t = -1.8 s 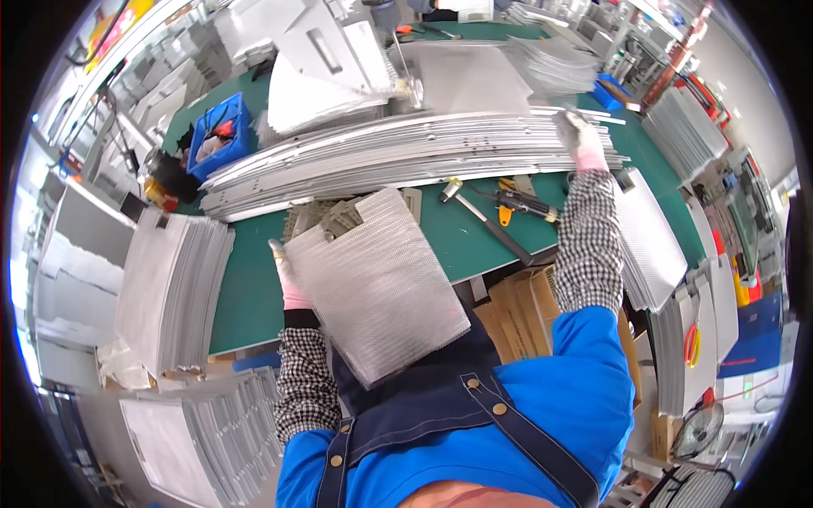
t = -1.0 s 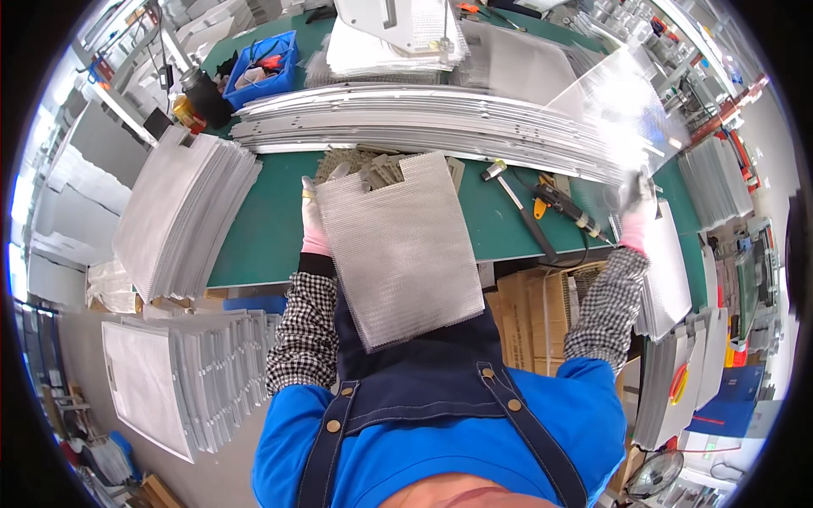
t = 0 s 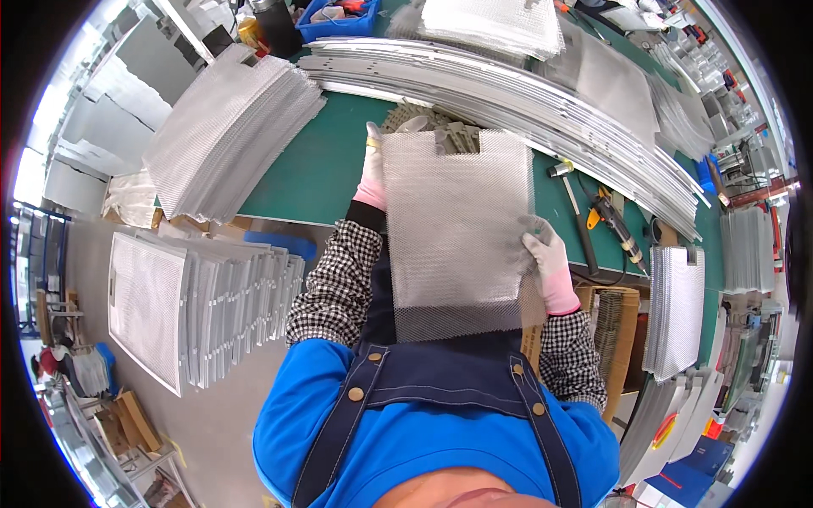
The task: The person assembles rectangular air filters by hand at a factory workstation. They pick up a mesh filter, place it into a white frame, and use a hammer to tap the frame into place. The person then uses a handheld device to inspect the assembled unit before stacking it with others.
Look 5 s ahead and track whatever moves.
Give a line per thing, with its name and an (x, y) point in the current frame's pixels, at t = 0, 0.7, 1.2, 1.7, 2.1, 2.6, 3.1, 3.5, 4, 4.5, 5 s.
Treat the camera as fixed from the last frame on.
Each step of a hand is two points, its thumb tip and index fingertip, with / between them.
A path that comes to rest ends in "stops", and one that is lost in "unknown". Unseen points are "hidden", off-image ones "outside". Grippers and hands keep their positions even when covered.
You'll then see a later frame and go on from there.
notched silver mesh filter panel: (456, 221) (443, 223) (432, 219) (438, 221) (439, 221) (454, 221) (452, 224) (448, 220) (426, 191) (477, 272) (485, 282)
thin translucent mesh sheet: (460, 241) (436, 239) (424, 234) (431, 236) (431, 236) hidden hidden hidden hidden hidden hidden
shiny expanded metal mesh sheet: (678, 311) (683, 305) (676, 305) (673, 300) (754, 283) (470, 237) (460, 238) (448, 220) hidden hidden hidden
left hand: (368, 121)/(425, 121) (357, 122)/(403, 124) (351, 120)/(378, 126) (355, 122)/(389, 125) (355, 122)/(389, 124) (369, 127)/(417, 129) (362, 126)/(413, 130) (336, 123)/(405, 111) (300, 96)/(327, 83) (421, 221)/(463, 190) (396, 247)/(453, 213)
right hand: (524, 234)/(521, 218) (668, 293)/(684, 285) (680, 310)/(691, 301) (652, 298)/(680, 283) (735, 315)/(739, 315) (547, 226)/(548, 206) (530, 216)/(526, 199) (525, 214)/(536, 183) (487, 240)/(492, 214) (513, 306)/(509, 286) (508, 192)/(518, 175)

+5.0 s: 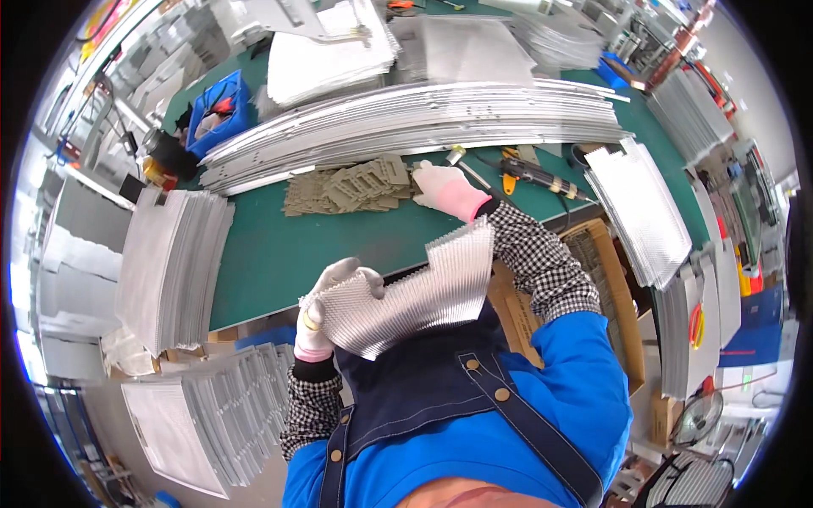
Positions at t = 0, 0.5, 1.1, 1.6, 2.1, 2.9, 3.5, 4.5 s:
notched silver mesh filter panel: (409, 301) (401, 277) (401, 272) (402, 277) (398, 275) (403, 276) (391, 263) (399, 264)
small beige handle plate: hidden (396, 169) (380, 204) (377, 197) (373, 201) (393, 214) (368, 212) (380, 211)
left hand: (311, 310)/(355, 255) (315, 224)/(349, 200) (315, 219)/(338, 199) (369, 227)/(354, 213) (346, 217)/(342, 195) (379, 232)/(376, 206) (302, 202)/(316, 199) (306, 223)/(318, 216)
right hand: (419, 202)/(422, 182) (421, 168)/(412, 155) (393, 193)/(385, 186) (395, 190)/(392, 187) (412, 199)/(390, 178) (421, 208)/(411, 194) (460, 126)/(465, 103) (499, 122)/(498, 119)

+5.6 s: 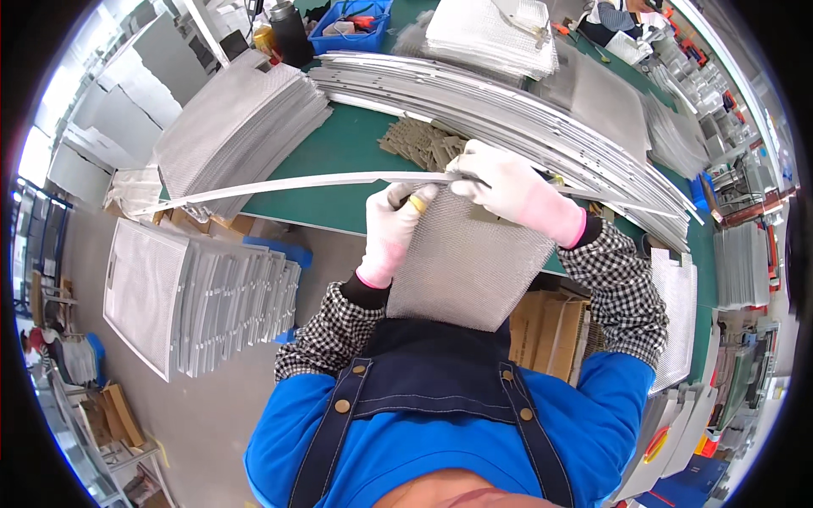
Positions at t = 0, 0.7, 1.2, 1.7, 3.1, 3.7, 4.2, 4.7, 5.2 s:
notched silver mesh filter panel: (466, 258) (468, 261) (464, 267) (470, 270) (467, 265) (457, 263) (510, 215) (565, 185) (554, 186)
small beige handle plate: hidden (484, 219) (480, 227) (463, 238) (457, 229) (447, 225) (545, 165) (652, 142) (628, 134)
white aluminium frame strip: (426, 177) (476, 201) (476, 210) (478, 219) (472, 210) (463, 204) (555, 136) (662, 116) (635, 105)
left hand: (431, 191)/(431, 186) (417, 209)/(410, 173) (384, 243)/(389, 216) (425, 228)/(412, 215) (425, 218)/(413, 204) (421, 213)/(412, 199) (453, 133)/(450, 115) (568, 101)/(547, 93) (504, 120)/(481, 125)
right hand: (460, 191)/(457, 174) (553, 225)/(549, 207) (556, 244)/(556, 223) (539, 248)/(538, 237) (532, 235)/(533, 228) (503, 294)/(506, 281) (568, 258)/(569, 243) (618, 253)/(613, 229) (610, 253)/(606, 229)

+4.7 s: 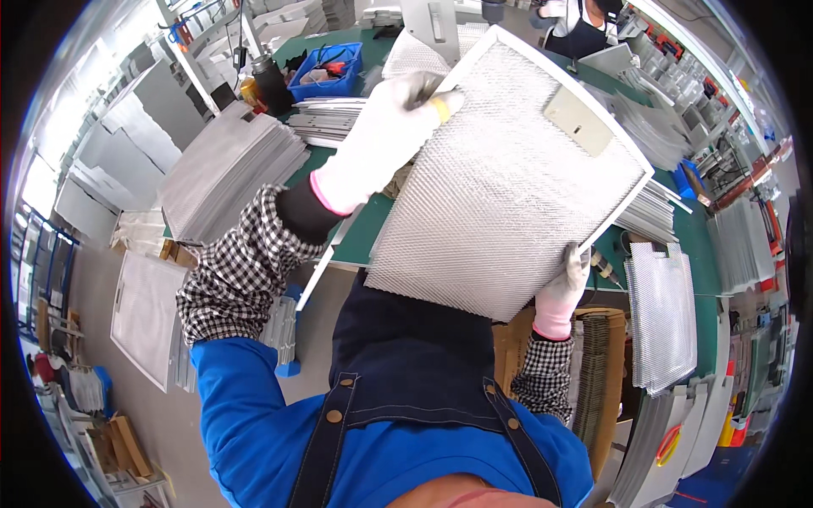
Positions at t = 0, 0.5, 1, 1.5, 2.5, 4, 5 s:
notched silver mesh filter panel: (498, 184) (488, 187) (469, 200) (430, 245) (453, 312) (426, 303) (408, 294)
small beige handle plate: (578, 122) (551, 121) (535, 126) (520, 229) (539, 325) (516, 310) (488, 185)
white aluminium frame strip: (582, 93) (552, 91) (535, 97) (535, 218) (556, 324) (527, 331) (520, 246)
left hand: (462, 101)/(456, 101) (418, 132)/(405, 142) (410, 136)/(414, 140) (404, 189)/(401, 182) (470, 255)/(464, 248) (367, 244)/(370, 234) (334, 255)/(333, 244)
right hand: (578, 247)/(572, 225) (567, 247)/(563, 226) (554, 249)/(550, 228) (465, 317)/(458, 314) (491, 258)/(503, 249) (384, 242)/(389, 238) (409, 270)/(413, 245)

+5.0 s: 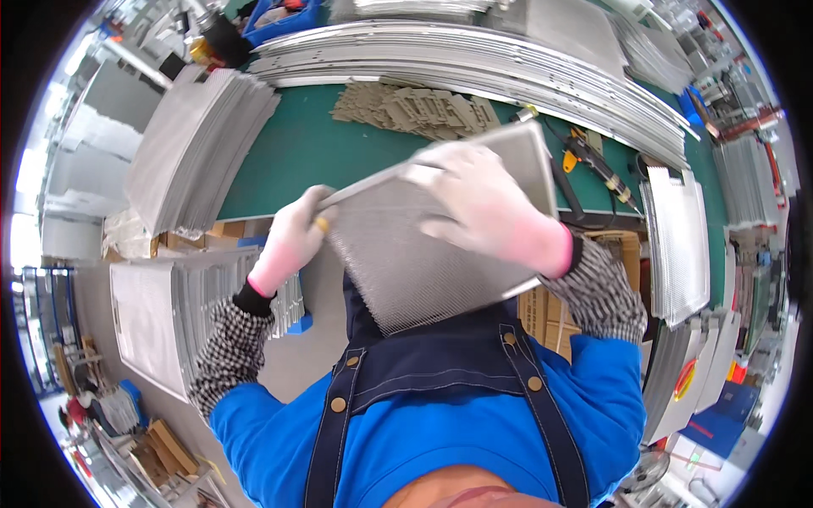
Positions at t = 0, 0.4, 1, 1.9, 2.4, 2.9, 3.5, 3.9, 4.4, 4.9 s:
notched silver mesh filter panel: (426, 241) (430, 145) (433, 235) (379, 266) (404, 247) (420, 255) (453, 112) (458, 195) (431, 209) (460, 213)
small beige handle plate: (513, 111) (488, 55) (408, 142) (292, 303) hidden hidden (436, 186) (467, 277) (456, 287) (456, 285)
white aluminium frame strip: (549, 178) (515, 45) (315, 177) (281, 309) (281, 209) (299, 190) (432, 193) (469, 286) (461, 294) (456, 293)
left hand: (332, 212)/(329, 198) (277, 193)/(288, 195) (385, 236)/(394, 215) (370, 217)/(373, 201) (415, 183)/(412, 172) (487, 203)/(503, 167) (279, 64)/(299, 78) (343, 144)/(346, 137) (443, 130)/(431, 101) (407, 159)/(401, 141)
right hand: (430, 223)/(430, 191) (497, 206)/(499, 186) (448, 179)/(438, 160) (396, 202)/(401, 196) (490, 186)/(497, 179) (512, 208)/(512, 190) (594, 115)/(594, 92) (567, 126)/(560, 105) (467, 122)/(467, 111) (535, 156)/(528, 140)

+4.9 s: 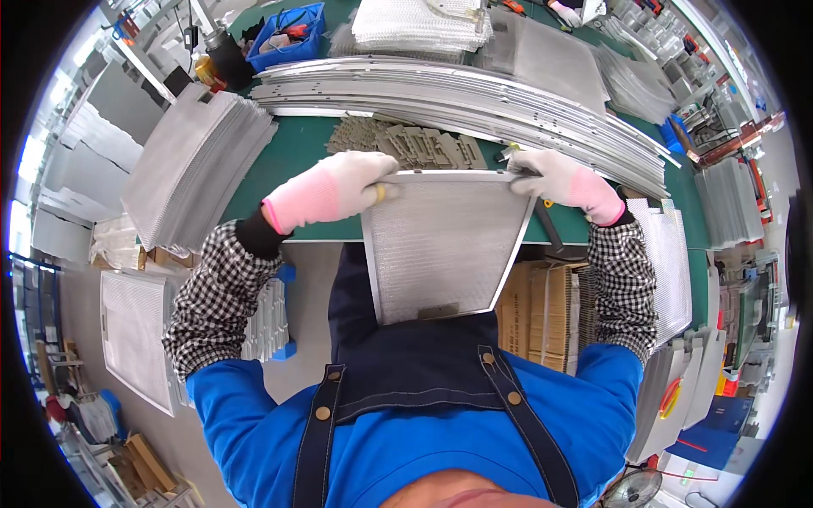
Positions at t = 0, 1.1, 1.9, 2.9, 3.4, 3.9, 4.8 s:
notched silver mesh filter panel: (442, 244) (447, 256) (430, 255) (320, 142) (321, 145) (319, 145) (303, 161)
small beige handle plate: (438, 311) (431, 310) (426, 311) (254, 149) (246, 155) (244, 159) (237, 166)
white aluminium frame strip: (438, 319) (429, 315) (425, 317) (239, 147) (231, 153) (231, 159) (223, 164)
small black-handled hammer: (539, 203) (539, 203) (539, 203) (524, 187) (503, 105) (519, 160) (512, 186)
left hand: (394, 193)/(389, 176) (422, 203)/(409, 200) (381, 198)/(374, 187) (441, 136)/(443, 100) (452, 132)/(425, 114) (451, 128)/(425, 112) (457, 156)/(444, 140)
right hand: (513, 190)/(507, 175) (466, 213)/(445, 188) (406, 205)/(391, 175) (514, 164)/(515, 161) (487, 114)/(467, 86) (531, 134)/(513, 133) outside

